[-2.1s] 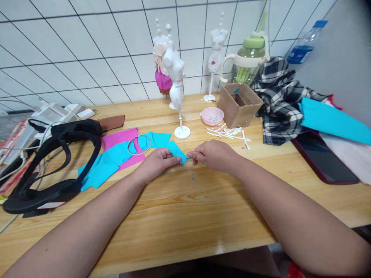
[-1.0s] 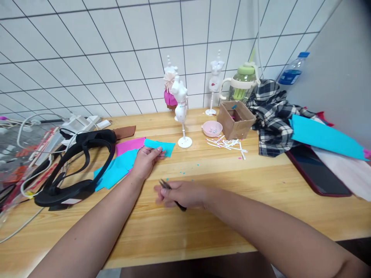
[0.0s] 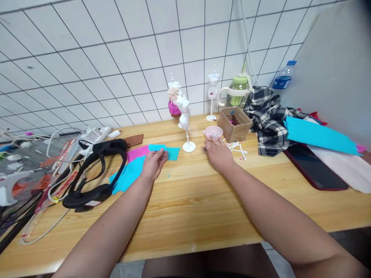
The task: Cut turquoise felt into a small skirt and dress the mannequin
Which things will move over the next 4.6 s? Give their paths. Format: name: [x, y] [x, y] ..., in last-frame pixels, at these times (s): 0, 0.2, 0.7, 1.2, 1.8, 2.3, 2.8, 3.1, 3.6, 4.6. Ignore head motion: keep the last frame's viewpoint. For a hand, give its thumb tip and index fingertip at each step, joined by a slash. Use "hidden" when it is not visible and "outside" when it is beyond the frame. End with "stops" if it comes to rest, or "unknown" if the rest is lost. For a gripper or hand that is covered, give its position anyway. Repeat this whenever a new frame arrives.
small turquoise felt piece: [158, 149] [155, 148] [158, 149] [160, 151] [172, 153] [174, 155] [180, 157] [189, 159] [186, 161] [186, 157]
black thread snips: [183, 175] [182, 177] [176, 191] [186, 186] [214, 158] [226, 148] [234, 151] stops
left hand: [164, 148]/[162, 151] [163, 148]/[162, 151] [166, 149]/[164, 152] [168, 151]/[166, 153] [179, 157]/[174, 163] [179, 160]/[173, 166] [185, 164]/[179, 168] [188, 167]/[182, 169] [183, 165]/[185, 155] [181, 162]/[179, 157]
right hand: [207, 150]/[203, 146] [186, 173]/[182, 169] [178, 192]/[170, 188] [193, 187]/[181, 178] [217, 158]/[216, 157] [223, 149]/[222, 145] [181, 165]/[183, 157] [192, 160]/[193, 163] [192, 161]/[190, 165] [197, 154]/[194, 150]

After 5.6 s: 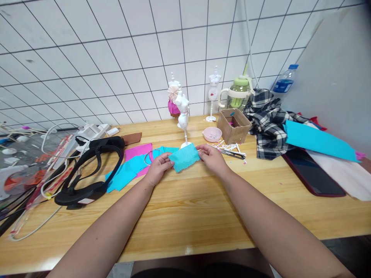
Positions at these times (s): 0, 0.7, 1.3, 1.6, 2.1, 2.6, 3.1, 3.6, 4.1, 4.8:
small turquoise felt piece: [185, 158] [184, 159] [185, 159] [186, 160] [185, 160] [178, 177] [176, 169] [172, 167] stops
black thread snips: [232, 154] [232, 154] [232, 154] [232, 154] [232, 154] [232, 154] [230, 150] [226, 139] [190, 163] [191, 165]
left hand: [175, 162]/[176, 158] [175, 162]/[175, 158] [177, 163]/[175, 158] [178, 160]/[176, 156] [177, 161]/[176, 157] [182, 169]/[184, 163] [178, 166]/[179, 167] [175, 161]/[176, 159] [177, 161]/[178, 159] [176, 159]/[180, 159]
right hand: [198, 153]/[193, 150] [197, 154]/[191, 150] [198, 153]/[193, 149] [199, 153]/[195, 149] [192, 157]/[192, 149] [188, 171]/[181, 164] [232, 152]/[234, 152] [229, 143]/[231, 144] [193, 161]/[195, 168] [192, 162]/[194, 173]

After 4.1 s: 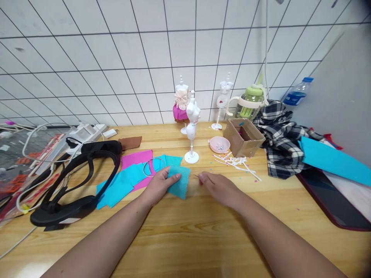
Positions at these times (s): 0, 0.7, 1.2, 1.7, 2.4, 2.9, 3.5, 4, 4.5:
left hand: [182, 175]/[183, 172] [182, 173]/[184, 172] [185, 175]/[186, 175] [186, 176]/[186, 177] [187, 177]/[186, 177] [187, 177]/[186, 177] [187, 177]/[185, 178] [187, 178]/[187, 179] [187, 179]/[187, 181]
right hand: [201, 176]/[202, 184] [199, 177]/[201, 189] [199, 177]/[201, 188] [198, 177]/[199, 189] [195, 177]/[200, 188] [195, 177]/[201, 189] [195, 178]/[201, 189] [196, 177]/[202, 192] [196, 179]/[202, 192]

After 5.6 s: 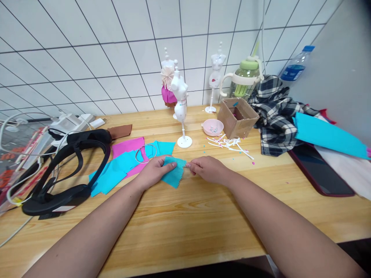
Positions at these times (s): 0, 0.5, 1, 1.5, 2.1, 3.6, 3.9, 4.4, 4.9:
small turquoise felt piece: [174, 171] [174, 172] [173, 169] [174, 169] [175, 171] [174, 162] stops
black thread snips: [187, 166] [187, 166] [194, 158] [195, 156] [194, 159] [194, 155] [191, 164] [195, 165] [191, 167]
left hand: [179, 163]/[178, 165] [179, 163]/[178, 165] [177, 161]/[178, 161] [178, 163]/[180, 161] [179, 164]/[181, 162] [175, 158]/[173, 150] [175, 158]/[173, 149] stops
right hand: [187, 165]/[195, 175] [187, 164]/[196, 175] [184, 166]/[184, 163] [186, 165]/[187, 164] [185, 166]/[187, 165] [186, 157]/[185, 153] [190, 156]/[196, 173] [193, 156]/[200, 174] [188, 159]/[196, 177]

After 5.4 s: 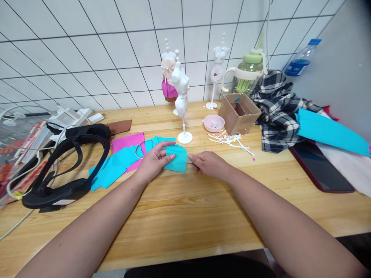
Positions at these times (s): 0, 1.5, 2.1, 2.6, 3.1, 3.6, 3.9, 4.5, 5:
small turquoise felt piece: [176, 158] [177, 159] [177, 159] [177, 160] [177, 164] [176, 166] stops
left hand: [177, 156]/[175, 144] [177, 159]/[176, 145] [177, 159]/[177, 145] [176, 160]/[176, 145] [177, 163]/[178, 150] stops

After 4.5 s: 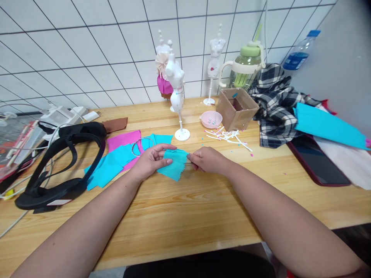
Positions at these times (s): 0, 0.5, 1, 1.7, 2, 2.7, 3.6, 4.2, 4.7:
small turquoise felt piece: [173, 164] [173, 165] [173, 164] [173, 158] [174, 157] [182, 157] [181, 152] stops
black thread snips: [190, 161] [190, 162] [189, 162] [207, 140] [216, 134] [224, 140] stops
left hand: [174, 162]/[176, 149] [174, 162]/[176, 149] [174, 162]/[176, 150] [173, 159]/[173, 142] [175, 162]/[172, 139] [178, 163]/[183, 154] [181, 167]/[181, 168] stops
right hand: [187, 156]/[196, 170] [187, 157]/[196, 170] [187, 158]/[197, 170] [206, 134]/[210, 146] [217, 137]/[217, 134] [181, 174]/[182, 170] [188, 163]/[187, 164] stops

